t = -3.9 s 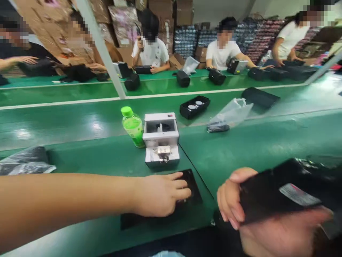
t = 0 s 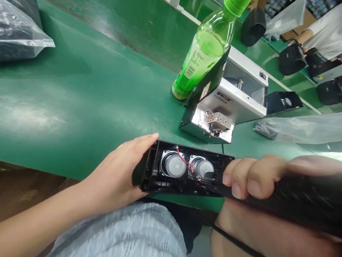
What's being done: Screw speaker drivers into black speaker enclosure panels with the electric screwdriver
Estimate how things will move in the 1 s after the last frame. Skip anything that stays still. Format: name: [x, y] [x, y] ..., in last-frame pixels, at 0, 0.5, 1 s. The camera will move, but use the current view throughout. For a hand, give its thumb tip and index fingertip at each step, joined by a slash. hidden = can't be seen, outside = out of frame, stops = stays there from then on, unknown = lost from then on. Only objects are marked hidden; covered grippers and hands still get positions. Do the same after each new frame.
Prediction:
black electric screwdriver: [289, 194] [285, 175] [281, 151]

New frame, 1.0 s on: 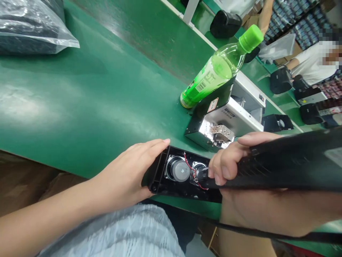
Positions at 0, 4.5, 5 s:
black electric screwdriver: [283, 164] [278, 237] [276, 236]
left hand: [155, 181]/[169, 143] [169, 187]/[173, 144] [171, 188]/[174, 144]
right hand: outside/[246, 144] outside/[257, 254] outside

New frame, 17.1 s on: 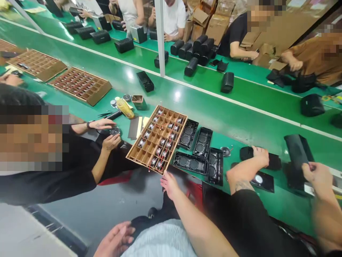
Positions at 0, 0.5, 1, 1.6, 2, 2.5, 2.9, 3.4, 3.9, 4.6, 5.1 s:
left hand: [125, 222]/[129, 223] [122, 220]/[129, 216] [114, 221]/[126, 216] [144, 167]/[145, 169] [146, 163]/[147, 165] [149, 169]/[150, 170] [151, 168]/[152, 168] [150, 167]/[152, 168] [149, 166]/[152, 168] stops
right hand: [200, 177]/[196, 174] [255, 160]/[248, 156] [161, 172]/[161, 173] [162, 172]/[161, 173] [159, 172]/[160, 173] [164, 162]/[166, 162] [168, 128]/[170, 125] [174, 117]/[176, 114] [173, 118]/[175, 114] [175, 124]/[174, 121] [177, 123]/[176, 121]

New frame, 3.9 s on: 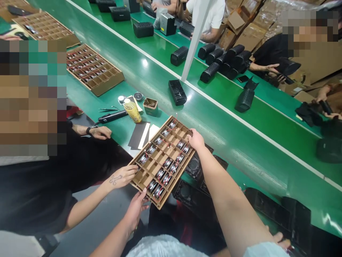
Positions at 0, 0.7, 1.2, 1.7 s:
divided cardboard tray of speaker drivers: [162, 161] [158, 154] stops
right hand: [186, 134]/[189, 130] [188, 144]/[186, 138] [190, 144]/[189, 140] [189, 143]/[189, 139]

